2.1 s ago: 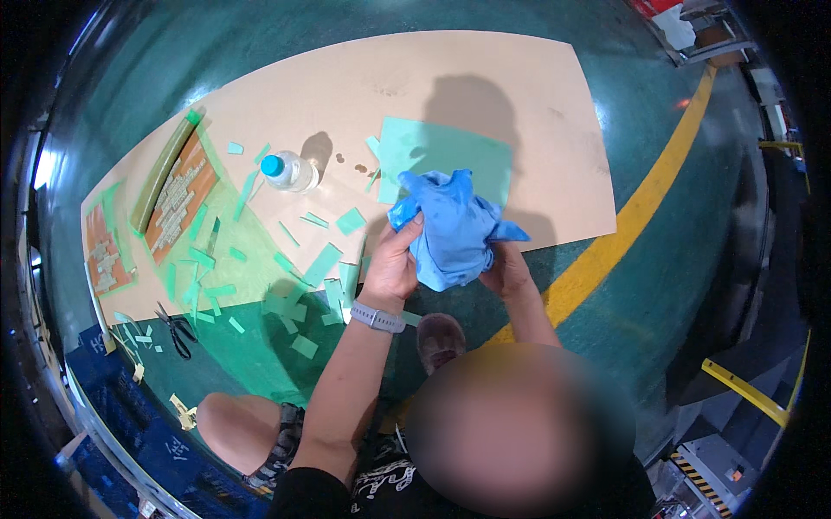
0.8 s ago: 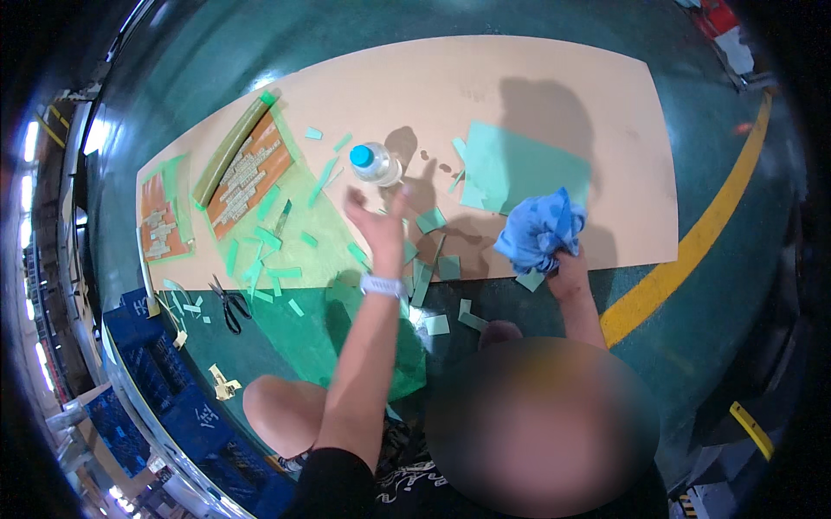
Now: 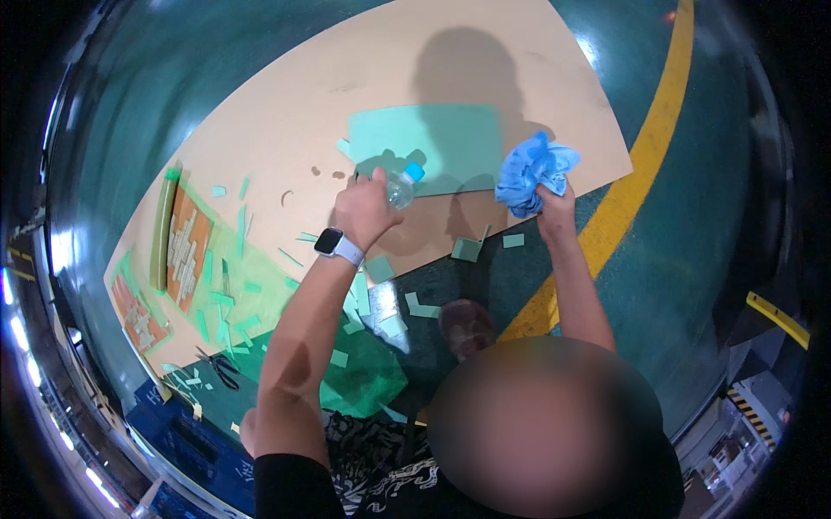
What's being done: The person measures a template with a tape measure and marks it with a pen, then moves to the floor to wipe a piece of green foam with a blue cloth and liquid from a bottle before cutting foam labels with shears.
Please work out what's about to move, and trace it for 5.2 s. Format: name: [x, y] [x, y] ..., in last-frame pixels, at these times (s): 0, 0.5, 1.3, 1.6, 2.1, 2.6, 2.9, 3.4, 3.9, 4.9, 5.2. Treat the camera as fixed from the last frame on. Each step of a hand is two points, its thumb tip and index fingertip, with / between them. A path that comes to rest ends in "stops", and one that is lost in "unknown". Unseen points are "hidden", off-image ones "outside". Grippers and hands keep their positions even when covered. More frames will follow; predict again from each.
blue cloth: [534, 173] [529, 167] [467, 160] [364, 186] [405, 181] [511, 185] [352, 209] [437, 167] [500, 158] [417, 178] [413, 179]
clear plastic bottle with blue cap: [393, 192] [391, 186] [289, 182] [290, 191] [292, 191] [292, 191] [292, 191] [292, 191] [292, 191] [326, 211] [319, 210]
left hand: [395, 215]/[377, 185] [385, 209]/[372, 182] [315, 183]/[272, 175] [317, 194]/[278, 188] [337, 242]/[333, 239] [332, 234]/[331, 229] [326, 235]/[326, 230] [352, 234]/[354, 226] [311, 215]/[267, 205] [336, 225]/[333, 183] [331, 218]/[330, 181]
right hand: [534, 181]/[542, 163] [525, 177]/[532, 158] [474, 172]/[474, 151] [382, 191]/[372, 172] [422, 192]/[419, 172] [512, 193]/[511, 170] [375, 208]/[365, 196] [446, 184]/[438, 166] [506, 158]/[507, 145] [430, 187]/[423, 168] [426, 189]/[419, 172]

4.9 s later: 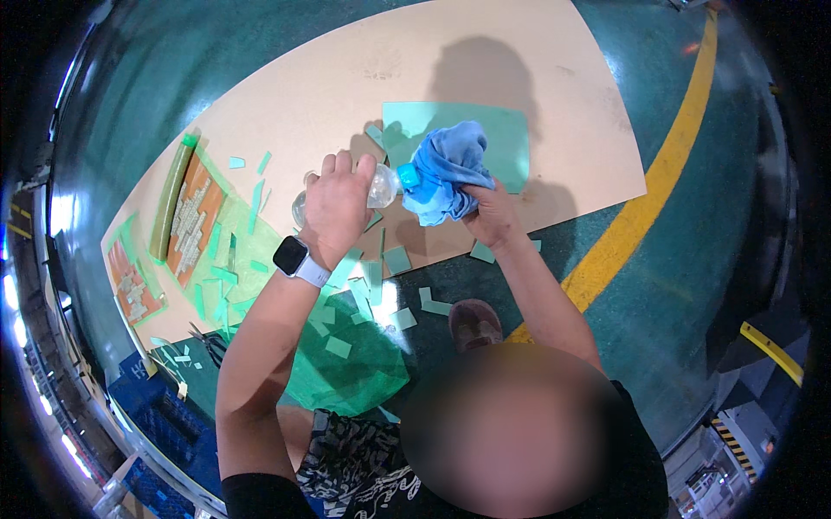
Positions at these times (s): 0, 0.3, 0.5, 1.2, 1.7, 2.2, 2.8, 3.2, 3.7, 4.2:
blue cloth: [447, 173] [442, 173] [441, 175] [499, 145] [487, 160] [401, 147] [430, 151] [394, 136] [449, 103] [456, 103]
clear plastic bottle with blue cap: [353, 193] [347, 191] [344, 184] [324, 164] [320, 171] stops
left hand: [362, 209]/[365, 166] [358, 201]/[363, 163] [356, 193]/[363, 156] [341, 174]/[299, 159] [375, 226]/[364, 206] [401, 228]/[402, 204] [400, 227]/[400, 201] [404, 226]/[406, 197] stops
right hand: [459, 183]/[453, 164] [455, 184]/[448, 167] [454, 183]/[447, 167] [491, 155]/[491, 138] [496, 164]/[491, 146] [424, 146]/[421, 137] [446, 159]/[442, 146] [417, 142]/[413, 127] [455, 117]/[453, 103] [473, 106]/[471, 96]

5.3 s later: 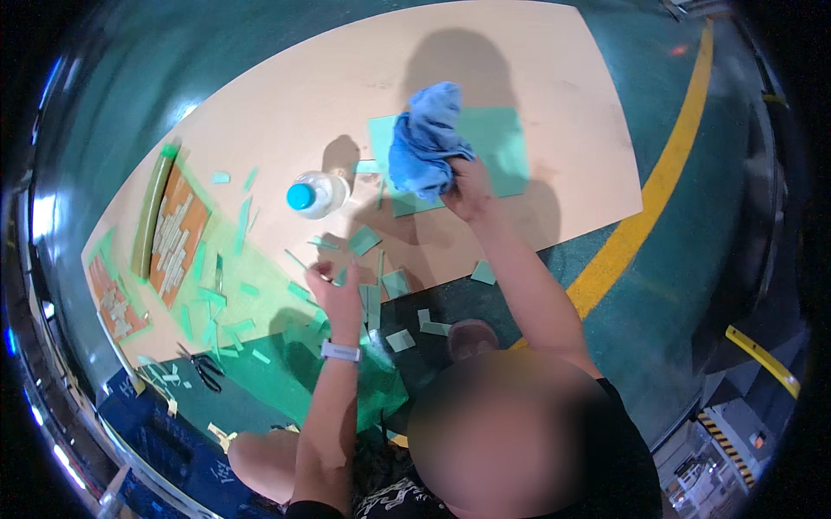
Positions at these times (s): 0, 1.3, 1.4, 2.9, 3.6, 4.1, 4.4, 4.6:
blue cloth: [428, 143] [433, 147] [440, 147] [368, 138] [351, 136] [326, 148] [525, 118] [439, 108]
clear plastic bottle with blue cap: [319, 193] [339, 165] [347, 160] [283, 187] [278, 192] stops
left hand: [360, 263]/[330, 254] [340, 183]/[356, 136] [344, 179]/[362, 133] [315, 203]/[288, 196] [406, 239]/[405, 213] stops
right hand: [435, 150]/[427, 130] [449, 157]/[444, 140] [453, 156]/[450, 140] [388, 148]/[377, 133] [376, 135]/[369, 118] [351, 143]/[345, 129] [525, 115]/[527, 106] [453, 124]/[450, 109]

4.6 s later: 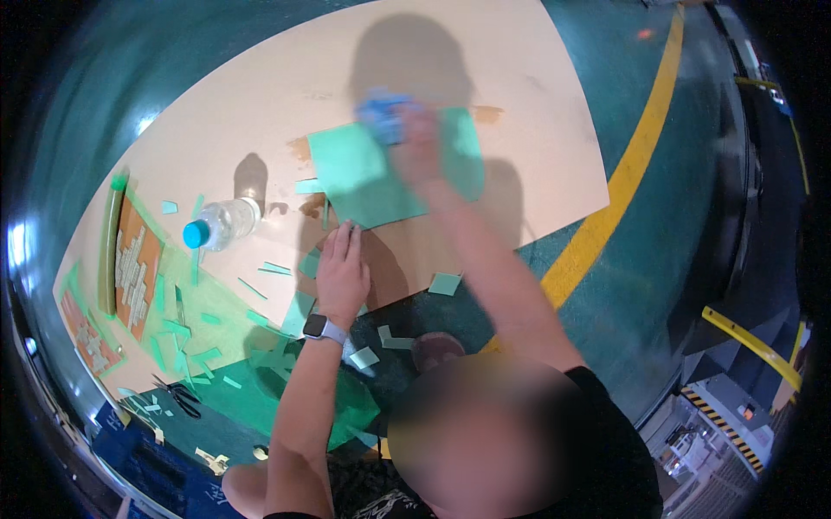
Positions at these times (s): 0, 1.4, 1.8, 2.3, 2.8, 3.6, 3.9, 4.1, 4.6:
blue cloth: [386, 114] [343, 271] [427, 176] [375, 176] [374, 211] [434, 171] [438, 185] [494, 158] [466, 179]
green foam sheet with labels: [399, 166] [399, 166] [399, 166] [399, 166] [399, 166] [399, 166] [399, 166] [495, 151] [499, 144]
left hand: [360, 259]/[357, 229] [328, 304]/[319, 292] [355, 286]/[349, 266] [390, 268]/[392, 237] [382, 276]/[377, 249] [409, 265]/[420, 236] [423, 253]/[430, 225] [420, 249]/[432, 220] [442, 246]/[456, 219]
right hand: [401, 131]/[398, 114] [367, 260]/[350, 246] [445, 179]/[433, 158] [413, 186]/[402, 168] [393, 220]/[382, 202] [452, 182]/[443, 161] [453, 186]/[439, 173] [509, 167]/[496, 147] [473, 190]/[461, 174]

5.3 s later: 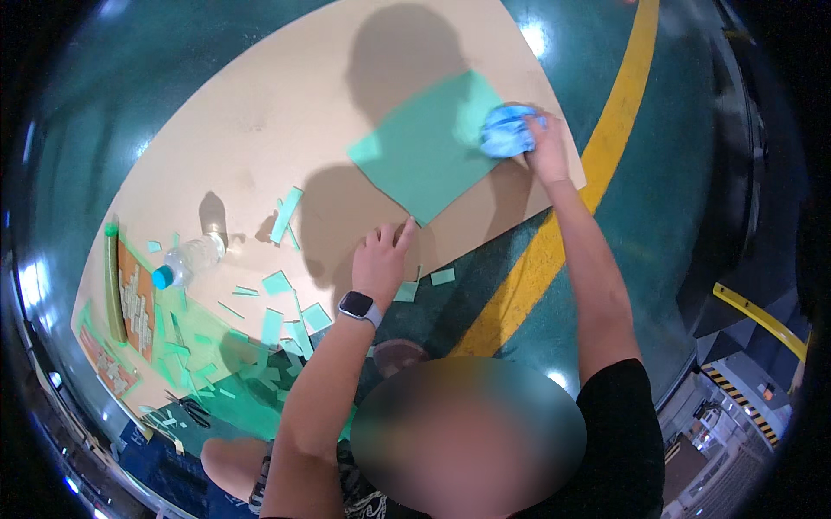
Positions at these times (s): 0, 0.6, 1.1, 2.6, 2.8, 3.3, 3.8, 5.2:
blue cloth: [508, 131] [525, 98] [318, 120] [284, 113] stops
black shears: [191, 409] [191, 409] [191, 409] [191, 405] [186, 396] [193, 456] [369, 327] [510, 221]
left hand: [395, 250]/[408, 219] [397, 251]/[409, 220] [419, 241]/[419, 216] [205, 396]/[199, 399] [203, 392]/[199, 393] [204, 457]/[198, 458] [368, 356]/[365, 346] [383, 218]/[383, 212]
right hand: [527, 132]/[525, 117] [533, 115]/[535, 111] [320, 152]/[321, 131] [222, 429]/[220, 417] [235, 424]/[233, 409] [343, 261]/[350, 252] [362, 333]/[354, 311] [498, 230]/[501, 233]

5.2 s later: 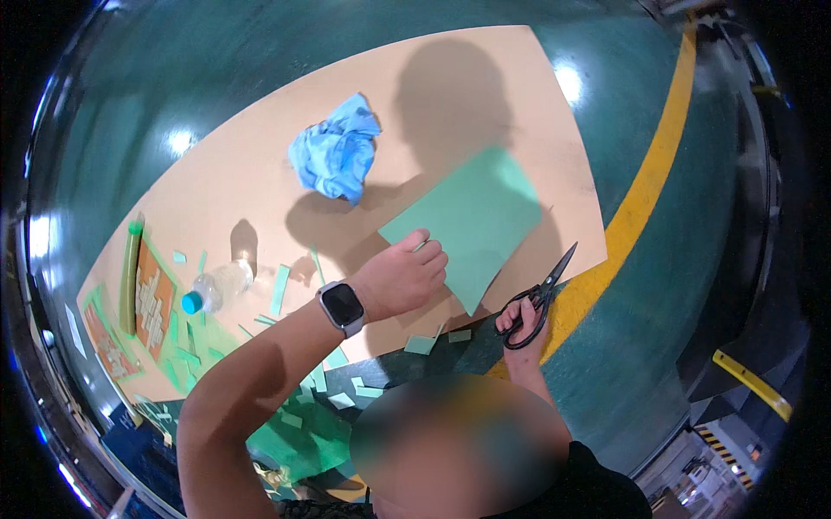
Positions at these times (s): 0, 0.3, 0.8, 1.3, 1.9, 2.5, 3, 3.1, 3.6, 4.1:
green foam sheet with labels: [467, 224] [442, 255] [374, 296] [376, 268] [390, 271] [388, 274] [411, 255] [401, 261] [410, 255] [396, 262]
black shears: [539, 298] [514, 296] [429, 265] [482, 243] [497, 279] [394, 378] [415, 361] [409, 363] [412, 355] [393, 365]
left hand: [423, 281]/[423, 275] [424, 301]/[418, 291] [329, 267]/[339, 262] [299, 299]/[301, 298] [347, 318]/[345, 316] [353, 333]/[356, 335] [379, 319]/[382, 322] [374, 320]/[377, 322] [383, 313]/[384, 316] [362, 325]/[366, 324]
right hand: [524, 299]/[526, 301] [506, 293]/[501, 293] [426, 264]/[418, 265] [461, 260]/[479, 251] [484, 296]/[500, 288] [392, 382]/[392, 384] [412, 357]/[414, 368] [407, 357]/[411, 369] [414, 351]/[417, 366] [391, 363]/[392, 373]

